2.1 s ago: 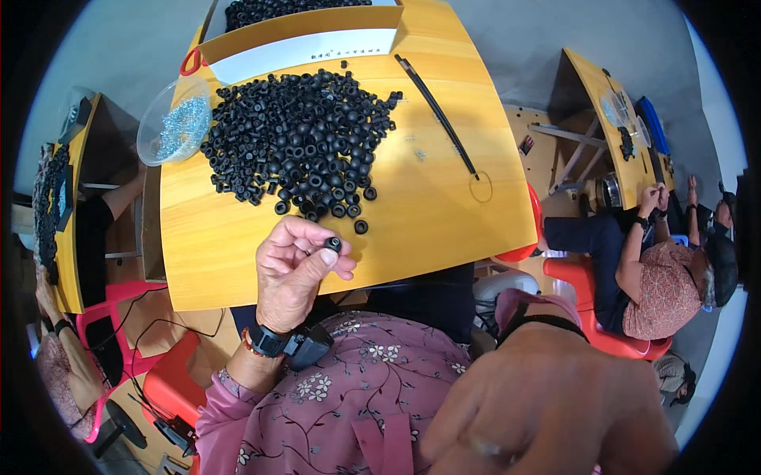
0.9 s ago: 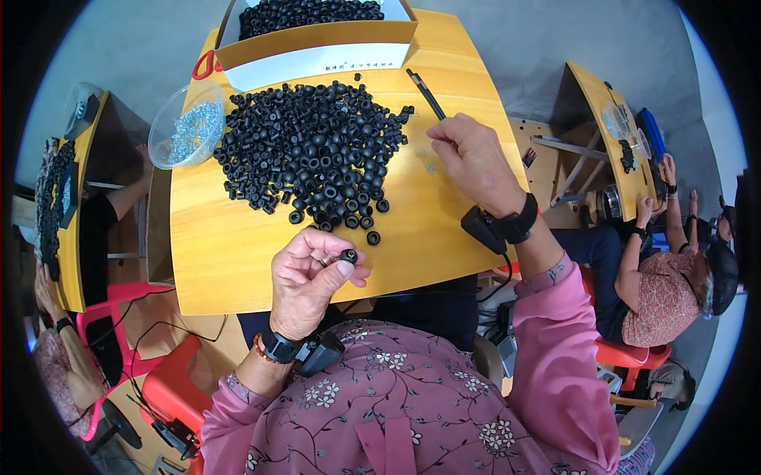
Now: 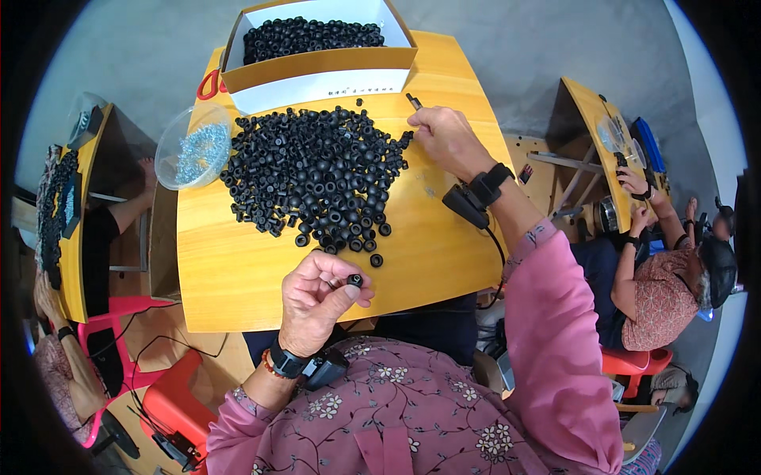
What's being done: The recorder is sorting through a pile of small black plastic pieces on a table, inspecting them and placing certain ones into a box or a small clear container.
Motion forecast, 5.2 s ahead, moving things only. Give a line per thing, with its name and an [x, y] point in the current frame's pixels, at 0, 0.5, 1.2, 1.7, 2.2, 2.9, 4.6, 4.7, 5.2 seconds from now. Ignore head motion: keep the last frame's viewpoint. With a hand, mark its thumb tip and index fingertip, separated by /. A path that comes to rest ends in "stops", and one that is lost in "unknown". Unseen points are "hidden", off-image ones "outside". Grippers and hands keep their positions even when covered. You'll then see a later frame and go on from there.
small black plastic plug: hidden [419, 162] [384, 230] [371, 247] [370, 249] [353, 264] hidden hidden hidden
left hand: [354, 287]/[349, 273] [354, 287]/[352, 275] [353, 282]/[349, 272] [349, 277]/[346, 266] [347, 276]/[345, 261] [342, 274]/[342, 262] [349, 283]/[347, 279] stops
right hand: [422, 129]/[419, 121] [423, 167]/[428, 160] [392, 238]/[385, 222] [380, 253]/[367, 236] [378, 252]/[364, 236] [366, 264]/[353, 258] [376, 278]/[355, 279] [379, 281]/[358, 281] [372, 278]/[354, 271]

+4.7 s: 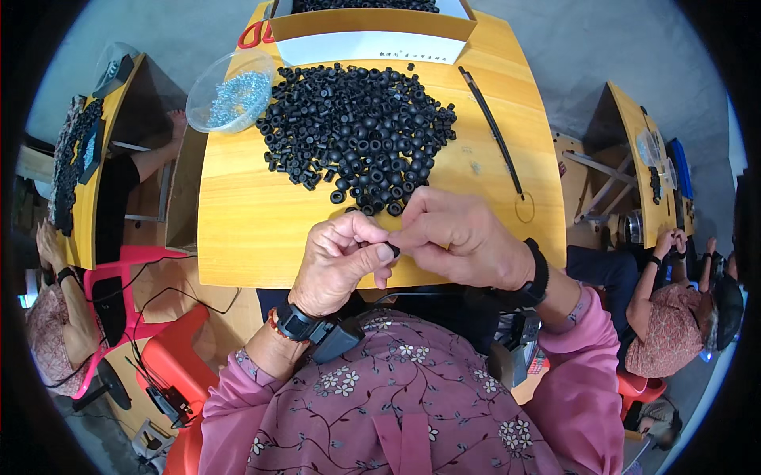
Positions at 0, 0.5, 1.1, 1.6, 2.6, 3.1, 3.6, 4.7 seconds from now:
left hand: [387, 250]/[384, 246] [386, 247]/[383, 243] [389, 250]/[385, 244] [388, 241]/[385, 227] [377, 238]/[384, 223] [374, 239]/[382, 232] [373, 240]/[378, 237] [373, 233]/[383, 241]
right hand: [417, 250]/[395, 247] [410, 246]/[393, 236] [411, 245]/[402, 239] [407, 238]/[397, 231] [389, 247]/[397, 227] [385, 247]/[391, 229] [382, 256]/[390, 234] [388, 253]/[393, 231]

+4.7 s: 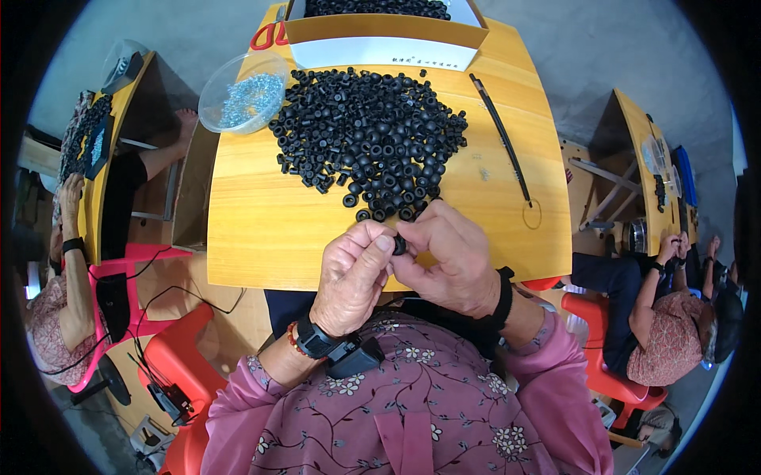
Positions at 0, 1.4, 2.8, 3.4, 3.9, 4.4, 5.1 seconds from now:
round black plastic cap: hidden hidden [445, 222] [428, 251] [424, 261] [417, 249] [418, 250]
left hand: [385, 236]/[394, 244] [141, 193]/[144, 193] [409, 244]/[405, 211] [425, 263]/[433, 240] [421, 264]/[424, 254] [420, 254]/[418, 238] [419, 259]/[411, 242]
right hand: [399, 256]/[405, 235] [495, 157]/[496, 143] [456, 223]/[443, 215] [444, 246]/[425, 259] [496, 164]/[496, 162] [490, 157]/[491, 161] [439, 251]/[428, 241]

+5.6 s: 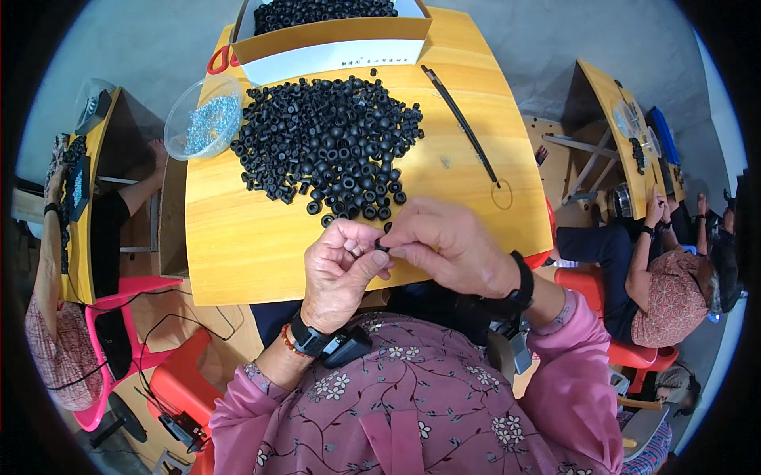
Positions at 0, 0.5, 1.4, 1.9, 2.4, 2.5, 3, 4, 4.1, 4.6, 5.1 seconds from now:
small black plastic plug: hidden hidden hidden [409, 216] [389, 233] [387, 234] [388, 234] [387, 245] hidden hidden hidden
right hand: [400, 252]/[392, 244] [438, 193]/[432, 183] [425, 152]/[425, 146] [419, 219]/[410, 208] [398, 241]/[392, 227] [396, 242]/[390, 230] [397, 241]/[397, 235] [395, 255]/[387, 237] [389, 261]/[383, 235] [386, 257]/[386, 240] [386, 254]/[391, 240]

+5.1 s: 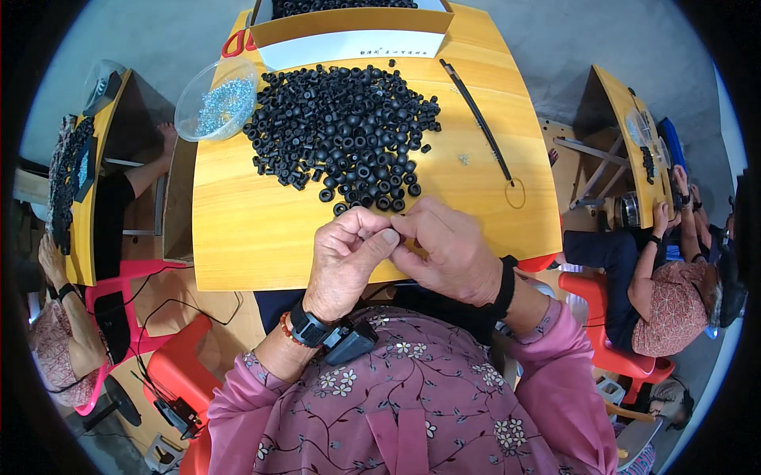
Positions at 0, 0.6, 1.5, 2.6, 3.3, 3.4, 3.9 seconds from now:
left hand: [391, 234]/[392, 231] [386, 228]/[389, 226] [392, 239]/[391, 240] [377, 229]/[390, 223] [370, 225]/[387, 223] [374, 224]/[389, 225] [383, 231]/[390, 225]
right hand: [400, 246]/[406, 232] [395, 247]/[400, 226] [397, 249]/[405, 240] [394, 243]/[382, 214] [389, 244]/[394, 227] [390, 247]/[395, 231] [396, 248]/[405, 232]

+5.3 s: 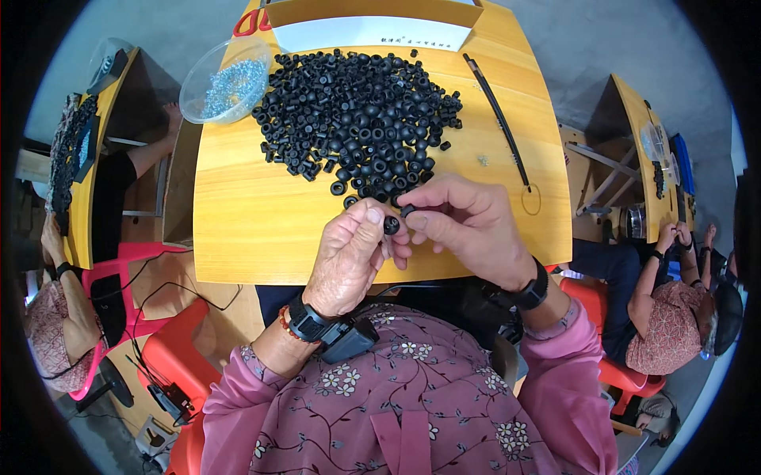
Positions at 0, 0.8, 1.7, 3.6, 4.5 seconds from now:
round black plastic cap: [390, 224] [394, 227] [393, 222] [410, 238] [409, 234]
left hand: [372, 210]/[396, 221] [380, 212]/[397, 225] [376, 206]/[392, 219] [403, 235]/[411, 230] [406, 239]/[411, 226]
right hand: [417, 218]/[405, 210] [414, 232]/[396, 213] [396, 238]/[402, 202] [424, 233]/[412, 222] [432, 236]/[425, 225]

